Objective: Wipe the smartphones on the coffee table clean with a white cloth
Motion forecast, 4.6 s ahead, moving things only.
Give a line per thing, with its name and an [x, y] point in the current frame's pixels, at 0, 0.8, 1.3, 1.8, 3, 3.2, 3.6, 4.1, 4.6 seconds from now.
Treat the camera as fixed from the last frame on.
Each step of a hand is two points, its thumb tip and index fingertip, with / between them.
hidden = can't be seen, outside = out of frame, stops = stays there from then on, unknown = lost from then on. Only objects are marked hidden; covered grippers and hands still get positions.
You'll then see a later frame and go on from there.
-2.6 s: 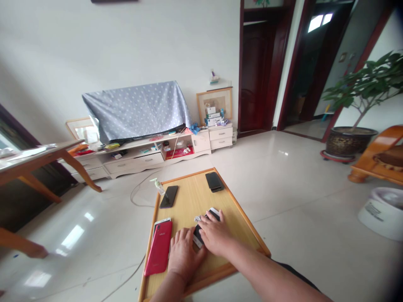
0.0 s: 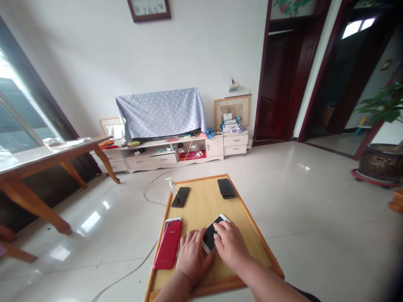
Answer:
white smartphone: [214, 233] [219, 232] [221, 234] [222, 233] [221, 234] [221, 233] [221, 234] [222, 233] [225, 233]
small white cloth: hidden [221, 223] hidden hidden [222, 224] [223, 224] [226, 224] [229, 224] [230, 234]
right hand: [218, 236]/[213, 227] [216, 241]/[217, 226] [224, 234]/[224, 218] [218, 241]/[217, 226] [223, 225]/[221, 217] [215, 232]/[214, 222] [224, 227]/[225, 217] [228, 237]/[227, 224] [231, 247]/[227, 231]

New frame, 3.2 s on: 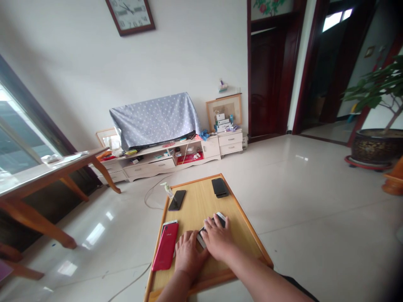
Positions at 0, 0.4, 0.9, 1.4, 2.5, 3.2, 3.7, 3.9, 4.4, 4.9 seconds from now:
small white cloth: [212, 222] [214, 221] [218, 221] [217, 230] [213, 226] [211, 216] [208, 218] [203, 224] [215, 214] [219, 211]
right hand: [204, 230]/[204, 221] [212, 224]/[214, 215] [215, 233]/[216, 221] [217, 242]/[215, 228] [212, 233]/[210, 225] [208, 224]/[209, 217] [207, 224]/[207, 217] [203, 232]/[201, 225] [213, 222]/[211, 216] [216, 218]/[215, 213]

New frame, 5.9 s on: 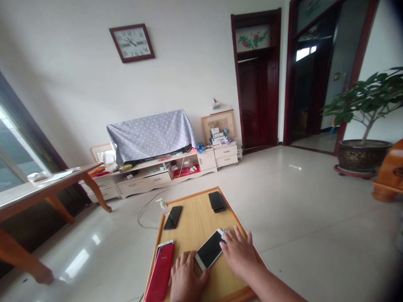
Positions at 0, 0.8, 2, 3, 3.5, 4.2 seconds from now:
small white cloth: [225, 233] [210, 248] [194, 250] [196, 256] [207, 249] [212, 243]
left hand: [204, 271]/[196, 253] [201, 270]/[195, 254] [198, 268]/[195, 255] [196, 270]/[194, 255] [202, 272]/[194, 254] [201, 272]/[194, 255]
right hand: [221, 244]/[222, 234] [208, 260]/[207, 249] [194, 256]/[191, 251] [195, 267]/[192, 256] [207, 260]/[206, 251] [209, 254]/[211, 245]

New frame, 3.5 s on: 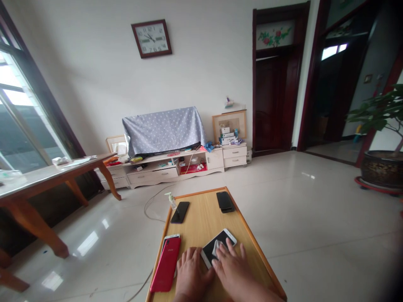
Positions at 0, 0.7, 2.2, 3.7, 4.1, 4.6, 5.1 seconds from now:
small white cloth: [217, 247] [222, 241] [220, 230] [227, 234] [213, 246] [205, 246] [212, 234]
right hand: [217, 258]/[214, 248] [219, 252]/[220, 244] [217, 237]/[218, 231] [226, 243]/[225, 237] [213, 254]/[209, 248] [206, 255]/[201, 247] [212, 243]/[210, 237]

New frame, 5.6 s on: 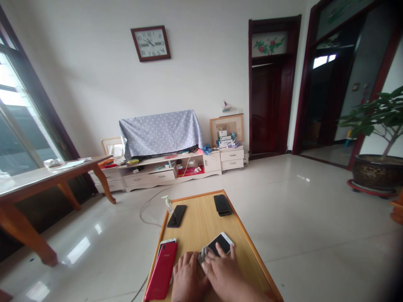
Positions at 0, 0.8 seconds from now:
small white cloth: [204, 253] [214, 252]
right hand: [206, 261]/[201, 256] [213, 267]/[213, 256]

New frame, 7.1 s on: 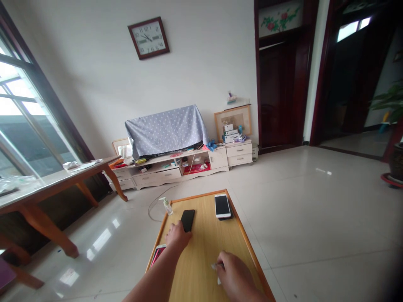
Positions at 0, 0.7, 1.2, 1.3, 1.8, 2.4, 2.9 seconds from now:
small white cloth: [217, 271] [223, 271] [220, 266] [217, 270] [202, 271] [198, 274] [190, 288]
black smartphone: [186, 222] [203, 266] [206, 285] [204, 287] [194, 297] [189, 301] outside
left hand: [188, 234]/[182, 228] [197, 292]/[194, 267] outside/[193, 279] outside/[193, 279] outside/[192, 284] outside/[190, 287] outside/[186, 291]
right hand: [220, 266]/[221, 270] [233, 264]/[232, 272] [231, 266]/[225, 271] [228, 270]/[221, 276] [215, 274]/[205, 275] outside/[194, 281] outside/[184, 298]

